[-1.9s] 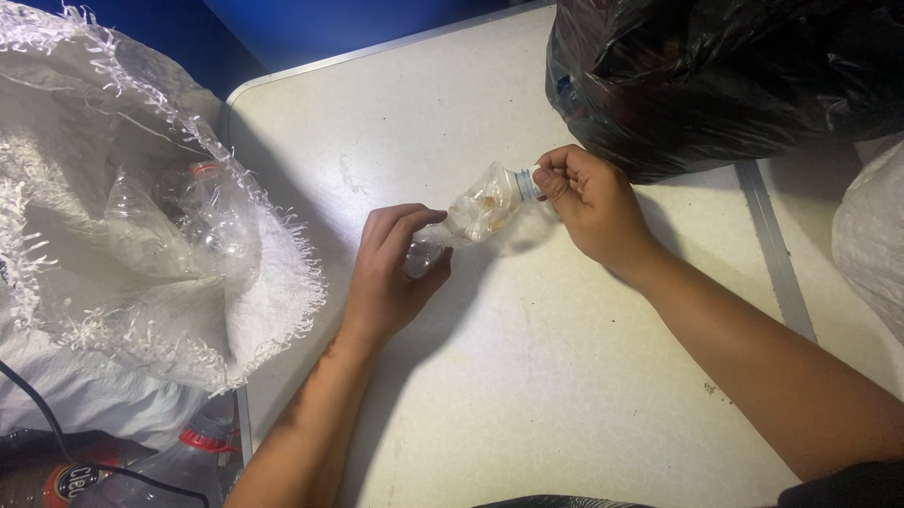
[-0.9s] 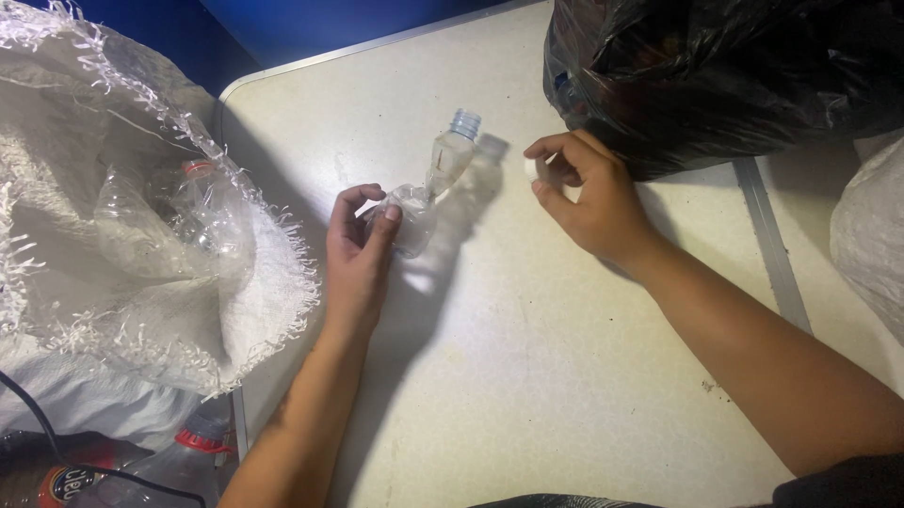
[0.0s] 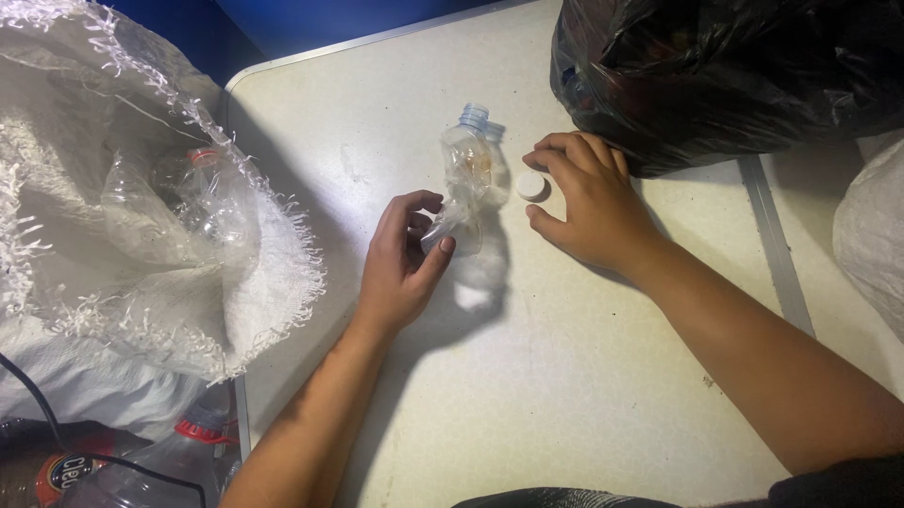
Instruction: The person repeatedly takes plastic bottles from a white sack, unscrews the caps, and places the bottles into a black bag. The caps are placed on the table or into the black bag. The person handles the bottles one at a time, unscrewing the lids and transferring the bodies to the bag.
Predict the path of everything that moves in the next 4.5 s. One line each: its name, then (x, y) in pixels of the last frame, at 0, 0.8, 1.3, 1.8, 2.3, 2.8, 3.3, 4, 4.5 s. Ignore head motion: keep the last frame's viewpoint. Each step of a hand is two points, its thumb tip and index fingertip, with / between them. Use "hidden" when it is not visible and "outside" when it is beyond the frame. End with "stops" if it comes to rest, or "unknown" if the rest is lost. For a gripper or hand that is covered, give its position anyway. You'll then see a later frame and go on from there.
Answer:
crushed clear bottle with blue neck: (459, 183) (472, 191) (467, 168) (362, 185) (185, 152) stops
left hand: (455, 238)/(437, 201) (481, 268)/(456, 208) (477, 259)/(455, 217) (470, 260)/(466, 227) (453, 253)/(468, 230) (462, 259)/(473, 239) (471, 262)/(481, 238) (473, 258)/(486, 234) (477, 255)/(490, 234)
right hand: (531, 215)/(530, 165) (654, 1)/outside (484, 251)/(492, 209) (419, 295)/(415, 205) (190, 230)/(189, 186) (538, 222)/(537, 204) (562, 243)/(559, 236) outside outside

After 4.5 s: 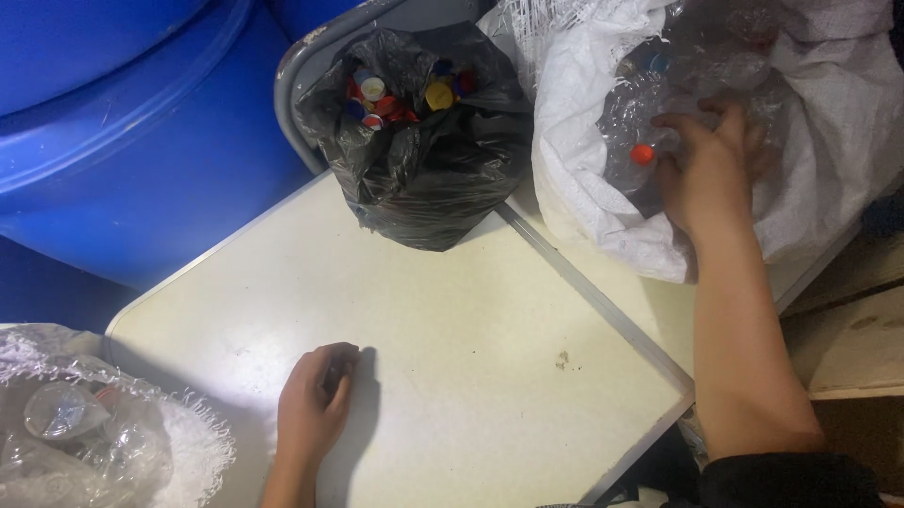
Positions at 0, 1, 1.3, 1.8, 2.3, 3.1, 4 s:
small crushed clear bottle with red ring: (674, 161) (302, 351) (293, 350) (310, 357) (314, 364) (262, 346) (300, 364)
red bottle cap: (641, 154) (317, 308) (318, 303) (345, 312) (346, 318) (345, 303) (362, 321)
left hand: (347, 374)/(350, 352) (340, 374)/(308, 333) (338, 367)/(305, 340) (350, 377)/(323, 349) (347, 375)/(334, 350) (282, 360)/(286, 342) (349, 381)/(304, 359)
right hand: (664, 167)/(656, 132) (344, 321)/(332, 308) (349, 315)/(341, 302) (346, 309)/(362, 318) (349, 312)/(360, 321) (354, 313)/(342, 299) (372, 341)/(353, 309)

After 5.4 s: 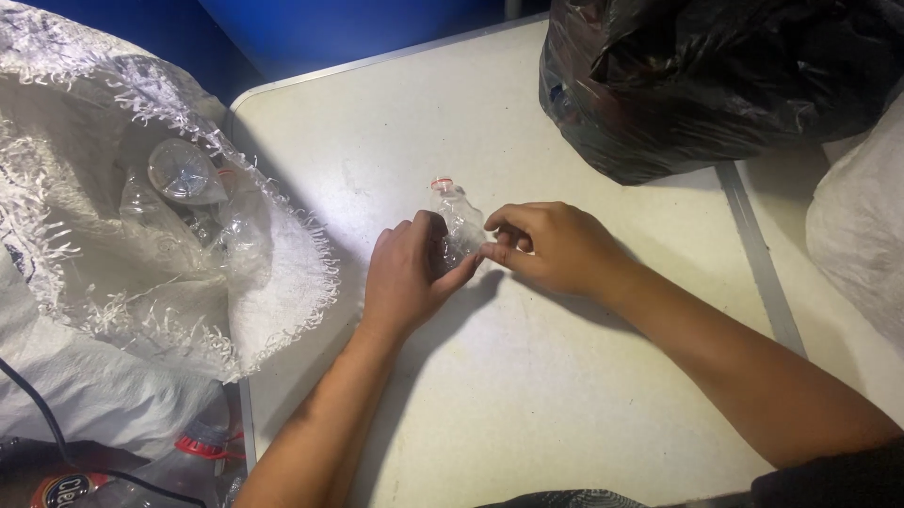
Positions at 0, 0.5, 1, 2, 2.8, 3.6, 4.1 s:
small crushed clear bottle with red ring: (458, 226) (465, 208) (64, 184) hidden hidden hidden hidden
left hand: (478, 262)/(441, 238) (467, 267)/(457, 247) (471, 265)/(462, 260) (513, 306)/(524, 287) (509, 299)/(519, 284) (513, 296)/(524, 281) (526, 295)/(530, 267)
right hand: (488, 244)/(495, 223) (461, 237)/(468, 229) (185, 212)/(191, 172) (549, 279)/(539, 270) outside outside (735, 212)/(778, 201)

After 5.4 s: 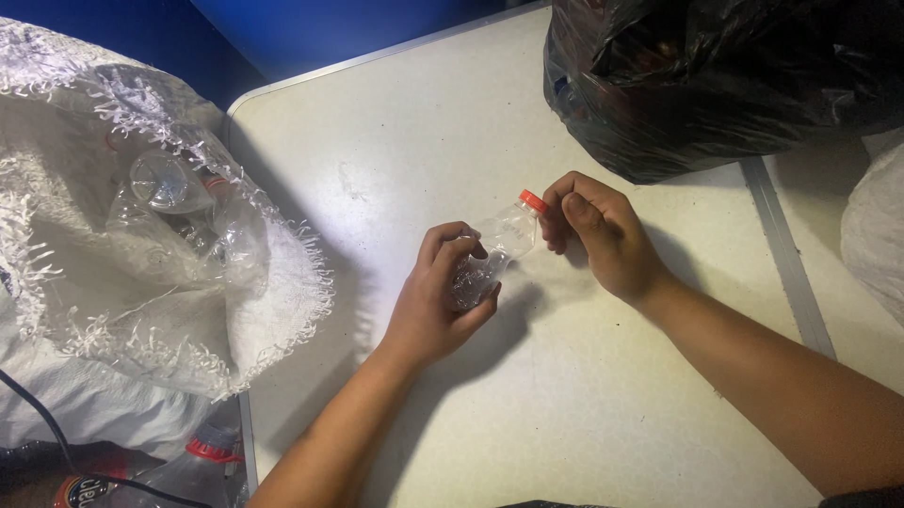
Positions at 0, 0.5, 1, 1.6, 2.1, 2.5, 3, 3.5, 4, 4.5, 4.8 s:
small clear bottle with red ring: (494, 251) (502, 265) (502, 271) (471, 243) (477, 248) (477, 248) (477, 248) (475, 226) (456, 243) (116, 220) hidden
red bottle cap: (534, 202) (548, 228) (552, 228) (524, 239) (522, 242) (530, 228) hidden hidden hidden hidden hidden
white woven sack with frayed rim: (148, 219) (148, 219) (148, 219) (148, 219) (148, 219) (148, 219) (148, 219) (148, 219) (148, 219) (148, 219) (141, 244)
left hand: (495, 296)/(478, 245) (489, 315)/(491, 265) (489, 306)/(493, 272) (450, 258)/(430, 258) (452, 260)/(437, 253) (467, 266)/(450, 255) (463, 264)/(449, 253) (464, 262)/(453, 256) (469, 278)/(463, 249) (464, 270)/(449, 264) (467, 274)/(448, 264)
right hand: (575, 192)/(546, 218) (553, 211)/(565, 255) (550, 225)/(564, 252) (530, 264)/(525, 226) (533, 272)/(520, 217) (536, 253)/(538, 226) outside (488, 283)/(507, 246) (483, 270)/(469, 221) (173, 227)/(129, 199) (181, 232)/(168, 230)

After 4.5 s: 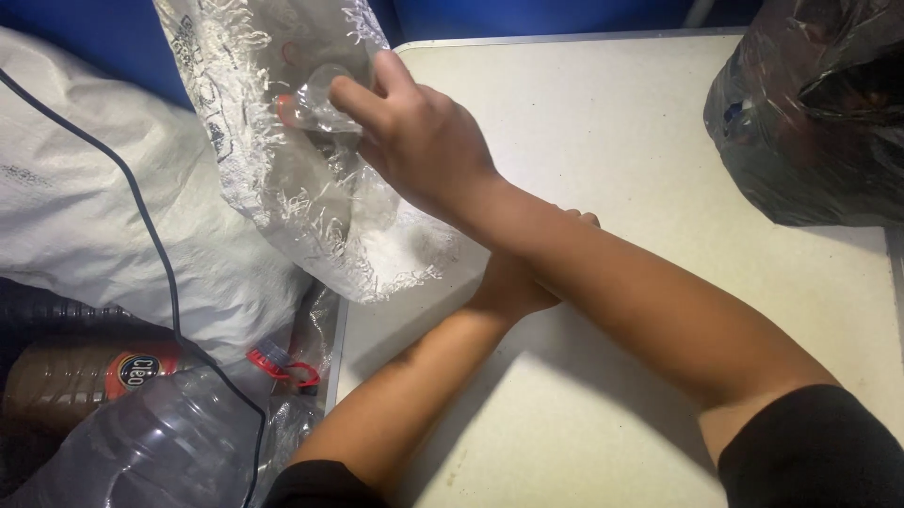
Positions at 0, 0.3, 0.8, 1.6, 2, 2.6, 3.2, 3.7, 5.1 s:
large crumpled clear bottle: hidden hidden hidden hidden hidden hidden outside (631, 206) (625, 241)
red bottle cap: hidden hidden hidden hidden hidden hidden outside (564, 131) (671, 182)
white woven sack with frayed rim: (311, 148) (299, 147) (300, 148) (341, 138) stops
left hand: (596, 257)/(583, 247) (599, 262)/(582, 246) (599, 256)/(585, 244) (608, 268)/(614, 247) (656, 325)/(687, 307) (658, 324)/(676, 308) (655, 322)/(672, 303) (621, 231)/(609, 173) (614, 300)/(590, 281)
right hand: (366, 134)/(350, 95) (342, 145)/(333, 140) (361, 195)/(346, 185) (698, 295)/(686, 289) (738, 318)/(725, 301) outside outside (687, 299)/(690, 237) (719, 227)/(713, 233)

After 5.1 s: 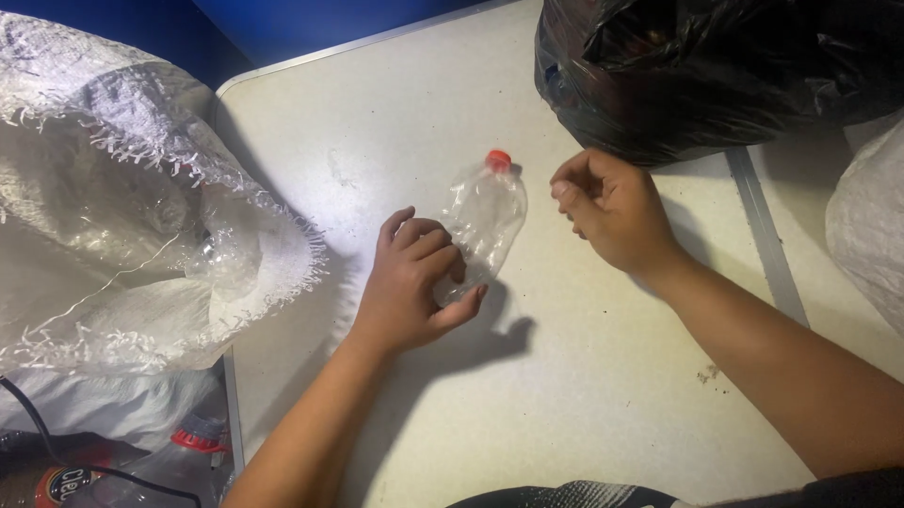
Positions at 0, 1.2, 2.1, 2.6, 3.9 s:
large crumpled clear bottle: (475, 230) (430, 251) (472, 213) (439, 186) (469, 238)
red bottle cap: (497, 161) (512, 236) (560, 184) (549, 178) hidden
left hand: (480, 291)/(453, 278) (453, 292)/(465, 253) (411, 247)/(413, 219) (391, 234)/(379, 187) (454, 255)/(431, 210)
right hand: (555, 192)/(554, 197) (510, 251)/(515, 230) (565, 178)/(550, 184) (550, 194)/(543, 171) unknown

